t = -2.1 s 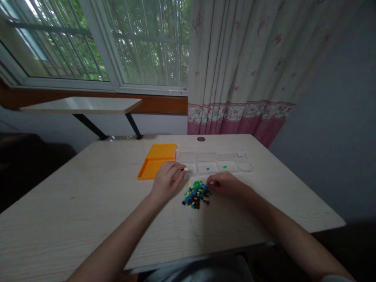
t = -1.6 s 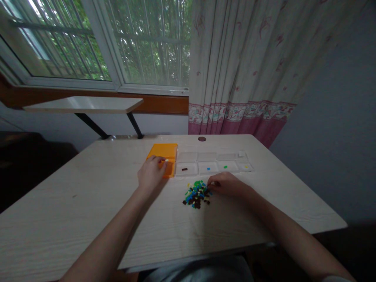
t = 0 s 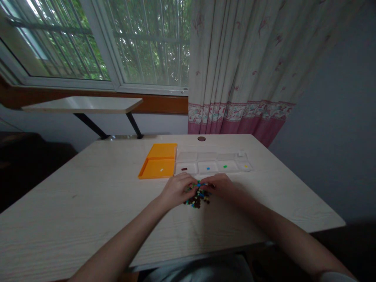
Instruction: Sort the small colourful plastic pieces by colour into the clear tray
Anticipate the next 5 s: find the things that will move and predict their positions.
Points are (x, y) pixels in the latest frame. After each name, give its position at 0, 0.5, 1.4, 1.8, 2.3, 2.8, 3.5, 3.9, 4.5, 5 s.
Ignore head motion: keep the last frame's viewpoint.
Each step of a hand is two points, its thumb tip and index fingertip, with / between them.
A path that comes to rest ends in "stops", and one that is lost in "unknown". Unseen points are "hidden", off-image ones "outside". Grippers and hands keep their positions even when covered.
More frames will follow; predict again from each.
small blue plastic piece: (199, 185) (210, 170) (215, 170) stops
small blue plastic piece: hidden hidden hidden hidden (197, 183) (210, 168) (213, 166) (213, 166) (211, 169) (211, 169)
left hand: (196, 187)/(197, 186) (184, 194)/(185, 195) (186, 190)/(190, 190) (193, 187)/(193, 187) (194, 185)/(195, 183) (187, 184)/(189, 185) (188, 184)/(197, 180) (192, 185)/(197, 183) (188, 191)/(192, 188) (195, 191)/(193, 188)
right hand: (202, 188)/(200, 185) (213, 172)/(211, 170) (218, 165)/(215, 163) (201, 188)/(197, 184) (201, 185)/(199, 183) (213, 170)/(211, 167) (215, 167)/(214, 166) (215, 168)/(214, 166) (206, 180)/(204, 179) (203, 184)/(202, 184)

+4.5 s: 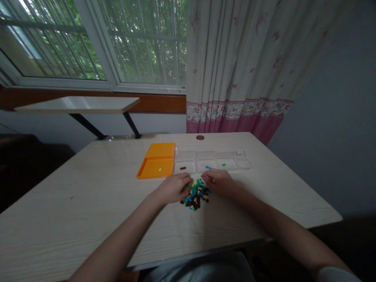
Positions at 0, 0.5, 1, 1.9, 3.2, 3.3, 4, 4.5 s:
small green plastic piece: hidden hidden (197, 183) (201, 177) (229, 165) stops
left hand: (187, 190)/(191, 187) (194, 189)/(192, 187) (194, 184)/(195, 185) (190, 189)/(188, 185) (188, 183)/(187, 186) (191, 182)/(190, 186) (195, 185)/(195, 188) (194, 185)/(196, 183)
right hand: (205, 179)/(203, 178) (202, 183)/(201, 183) (201, 185)/(199, 183) (204, 179)/(202, 177) (222, 162)/(219, 161) (209, 175)/(206, 172) (201, 186)/(198, 184) (201, 185)/(198, 182)

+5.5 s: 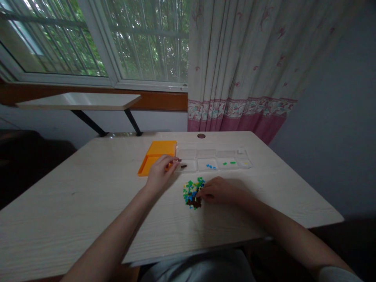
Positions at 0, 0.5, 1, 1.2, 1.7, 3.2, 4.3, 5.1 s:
small brown plastic piece: (179, 160) (183, 168) stops
small brown plastic piece: hidden hidden hidden (198, 180) (195, 176) (177, 170) stops
small green plastic piece: hidden hidden hidden hidden hidden (199, 179) (208, 167) (228, 161)
left hand: (178, 163)/(178, 161) (179, 166)/(179, 164) (195, 184)/(196, 183) (196, 184)/(197, 181) (192, 178)/(193, 177) (196, 184)/(197, 184) (189, 207)/(191, 203) (193, 188)/(193, 188)
right hand: (205, 197)/(198, 199) (203, 190)/(198, 188) (203, 183)/(200, 181) (203, 183)/(199, 180) (204, 181)/(201, 179) (204, 183)/(202, 183) (213, 171)/(210, 167) (231, 160)/(230, 158)

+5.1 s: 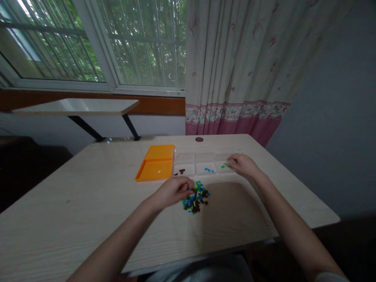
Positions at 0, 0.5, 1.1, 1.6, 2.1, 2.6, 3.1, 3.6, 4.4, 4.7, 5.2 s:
small brown plastic piece: hidden hidden (196, 184) (188, 172) (184, 167) (179, 168) (175, 169) stops
small white plastic piece: hidden hidden hidden hidden hidden hidden (197, 185) (196, 186) (183, 170) (183, 170) (160, 164)
left hand: (192, 193)/(191, 193) (195, 187)/(193, 186) (195, 189)/(195, 186) (186, 175)/(186, 173) (182, 171)/(182, 169) (184, 174)/(185, 174) (198, 187)/(198, 187) (198, 189)/(196, 187) (184, 172)/(181, 172) (184, 172)/(182, 171) (158, 167)/(159, 166)
right hand: (229, 163)/(228, 161) (202, 186)/(200, 183) (201, 188)/(200, 186) (201, 194)/(197, 191) (200, 195)/(198, 195) (201, 187)/(200, 188) (200, 187)/(199, 187) (200, 189)/(200, 188) (204, 185)/(196, 183) (204, 185)/(198, 185) (204, 185)/(200, 186)

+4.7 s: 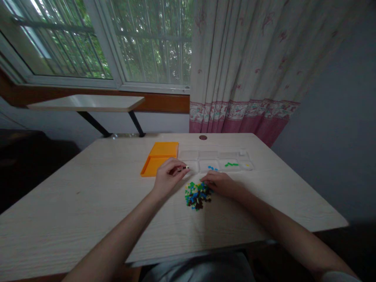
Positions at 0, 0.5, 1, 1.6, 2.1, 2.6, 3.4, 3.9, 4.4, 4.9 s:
small white plastic piece: (187, 167) (165, 161) (171, 167) stops
small green plastic piece: hidden hidden hidden (201, 183) (206, 176) (210, 172) (231, 165) stops
small green plastic piece: hidden hidden hidden hidden hidden hidden hidden hidden (200, 183) (211, 167)
left hand: (188, 169)/(186, 168) (163, 163)/(163, 162) (195, 184)/(197, 182) (197, 185)/(197, 184) (188, 180)/(192, 181) (188, 182)/(191, 181) (186, 182)/(190, 181) (193, 181)/(195, 179) (197, 185)/(198, 184) (190, 184)/(193, 186)
right hand: (207, 183)/(201, 183) (207, 182)/(204, 184) (203, 180)/(204, 183) (201, 186)/(200, 183) (208, 179)/(205, 176) (212, 174)/(208, 172) (235, 162)/(232, 161) (204, 184)/(200, 178) (201, 186)/(198, 183) (214, 170)/(211, 166)

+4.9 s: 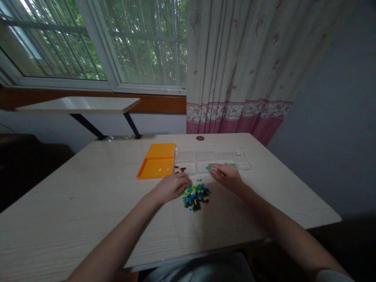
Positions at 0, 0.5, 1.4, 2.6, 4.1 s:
small green plastic piece: (208, 168) (212, 166) (226, 167) stops
small green plastic piece: hidden hidden hidden (200, 181) (211, 165)
left hand: (187, 186)/(191, 187) (186, 184)/(187, 184) (186, 183)/(187, 182) (194, 185)/(194, 186) (196, 183)/(195, 185)
right hand: (211, 171)/(208, 167) (215, 168)/(212, 164) (232, 160)/(229, 159) (205, 182)/(202, 181) (213, 169)/(210, 165)

